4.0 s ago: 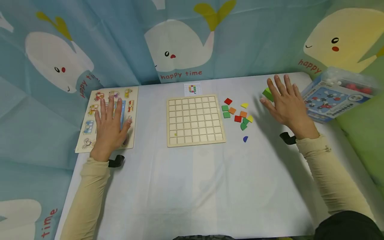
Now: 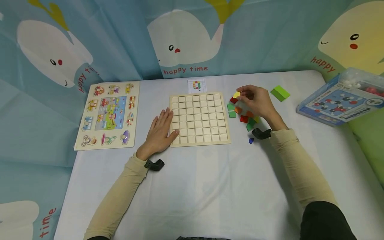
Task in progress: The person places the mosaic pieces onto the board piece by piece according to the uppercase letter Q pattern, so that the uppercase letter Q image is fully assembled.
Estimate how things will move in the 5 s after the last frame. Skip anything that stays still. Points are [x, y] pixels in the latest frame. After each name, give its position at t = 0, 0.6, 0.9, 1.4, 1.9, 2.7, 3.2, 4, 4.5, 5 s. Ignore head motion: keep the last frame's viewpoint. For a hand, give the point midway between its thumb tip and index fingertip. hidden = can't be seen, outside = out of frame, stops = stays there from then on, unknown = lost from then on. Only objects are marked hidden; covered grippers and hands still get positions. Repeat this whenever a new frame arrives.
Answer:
yellow quarter-circle mosaic piece: [236, 95] [215, 98] [207, 99] [198, 100] [193, 102] [190, 103] stops
right hand: [246, 95] [224, 98] [216, 99] [207, 100] [201, 102] [198, 104] [199, 104] [199, 105] [202, 101] [231, 95]

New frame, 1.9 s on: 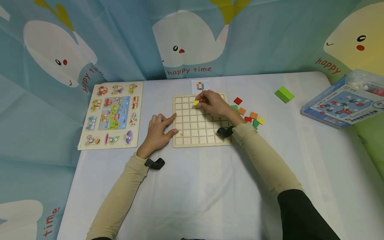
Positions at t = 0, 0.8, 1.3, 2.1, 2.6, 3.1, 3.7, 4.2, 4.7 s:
right hand: [205, 103] [201, 104] [202, 105] [203, 105] [206, 102] [234, 95] [250, 101] [247, 100] [246, 102]

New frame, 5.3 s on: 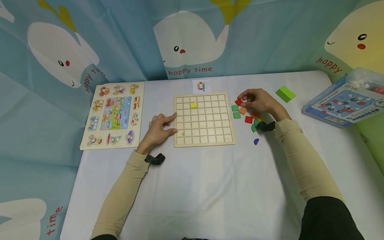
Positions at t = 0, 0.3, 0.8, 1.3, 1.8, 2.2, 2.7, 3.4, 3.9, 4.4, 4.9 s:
red square mosaic piece: [239, 102] [239, 102] [239, 102] [242, 98] [241, 96] [233, 98] [227, 95] [215, 97] [207, 101] [201, 104] [201, 104]
right hand: [248, 102] [248, 103] [249, 103] [252, 99] [250, 97] [242, 98] [236, 94] [225, 97] [217, 100] [210, 104] [210, 104]

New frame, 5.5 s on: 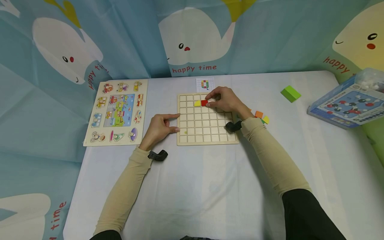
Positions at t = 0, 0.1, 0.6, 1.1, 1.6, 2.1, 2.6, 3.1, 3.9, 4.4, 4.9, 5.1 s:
right hand: [214, 103] [214, 103] [213, 103] [214, 103] [214, 103] [217, 100] [244, 104] [270, 111] [277, 120] [274, 119] stops

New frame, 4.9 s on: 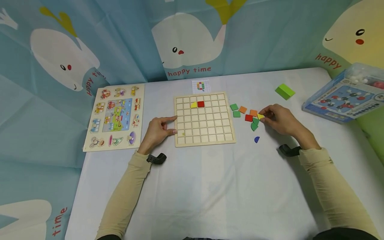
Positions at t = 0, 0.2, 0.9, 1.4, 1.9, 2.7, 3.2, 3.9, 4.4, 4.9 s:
yellow quarter-circle mosaic piece: [261, 117] [260, 116] [262, 111] [254, 102] [238, 99] [217, 98] [210, 99] [208, 102] stops
right hand: [269, 117] [267, 117] [268, 113] [261, 104] [244, 99] [224, 99] [217, 100] [214, 104] stops

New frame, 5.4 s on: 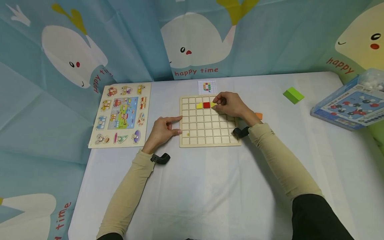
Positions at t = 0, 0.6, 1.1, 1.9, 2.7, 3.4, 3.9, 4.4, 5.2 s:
green square mosaic piece: [240, 109] [240, 109] [240, 109] [240, 110] [240, 110] [240, 107] [236, 104] [228, 104] [217, 108]
right hand: [222, 106] [226, 103] [246, 104] [249, 111] [250, 111] [250, 107] [246, 103] [237, 103] [227, 108]

